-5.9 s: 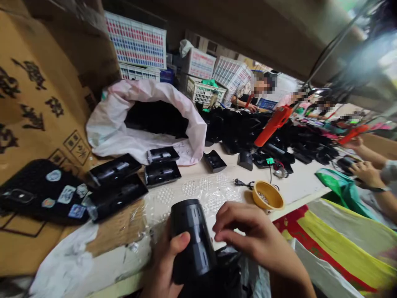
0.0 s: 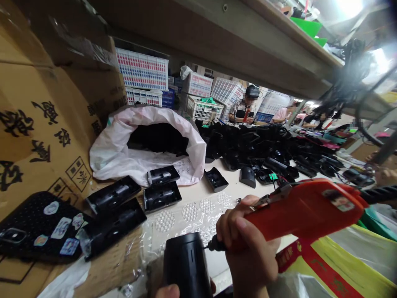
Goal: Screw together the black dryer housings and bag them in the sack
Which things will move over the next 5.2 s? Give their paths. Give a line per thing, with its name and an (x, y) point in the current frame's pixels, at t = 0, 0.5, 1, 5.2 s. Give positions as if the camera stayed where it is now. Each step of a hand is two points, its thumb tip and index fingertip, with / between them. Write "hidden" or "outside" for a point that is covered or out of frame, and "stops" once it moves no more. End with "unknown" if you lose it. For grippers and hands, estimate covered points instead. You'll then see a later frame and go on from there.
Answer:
black dryer housing: hidden hidden (177, 280) outside
red electric screwdriver: (292, 215) (298, 218) (324, 217) (275, 156)
right hand: (241, 215)/(248, 206) (230, 240)/(235, 233) (281, 232)/(284, 210) outside

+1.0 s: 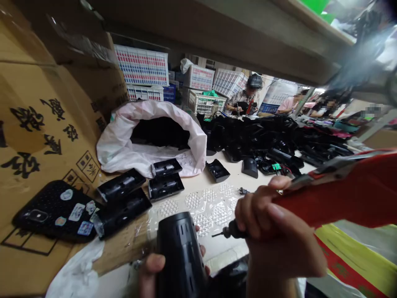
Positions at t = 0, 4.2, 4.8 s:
black dryer housing: (180, 255) outside outside
red electric screwdriver: (323, 200) (276, 144) (276, 144)
left hand: (169, 260)/(192, 229) outside/(104, 255) outside/(110, 253)
right hand: (269, 208)/(273, 188) outside outside

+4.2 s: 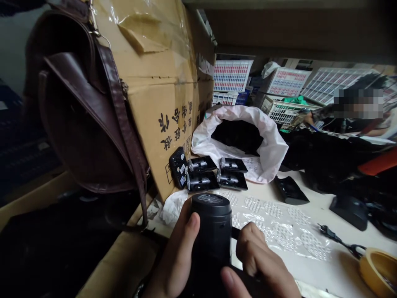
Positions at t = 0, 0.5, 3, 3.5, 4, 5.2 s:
black dryer housing: (211, 236) (215, 240) hidden (206, 208) stops
right hand: (227, 257)/(258, 281) (234, 253)/(263, 271) (380, 243)/(380, 255) (264, 208)/(263, 210) (220, 212)/(212, 213) (216, 211)/(215, 213)

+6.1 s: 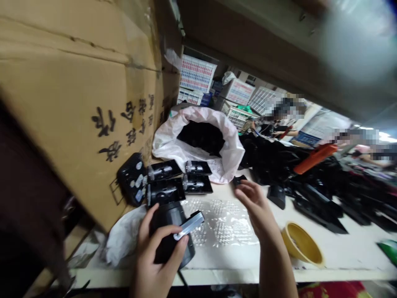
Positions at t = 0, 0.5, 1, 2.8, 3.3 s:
red electric screwdriver: (315, 159) (315, 159) (305, 180) hidden (301, 184)
right hand: (236, 189)/(241, 183) (327, 180)/(339, 183) (278, 178)/(285, 183) unknown

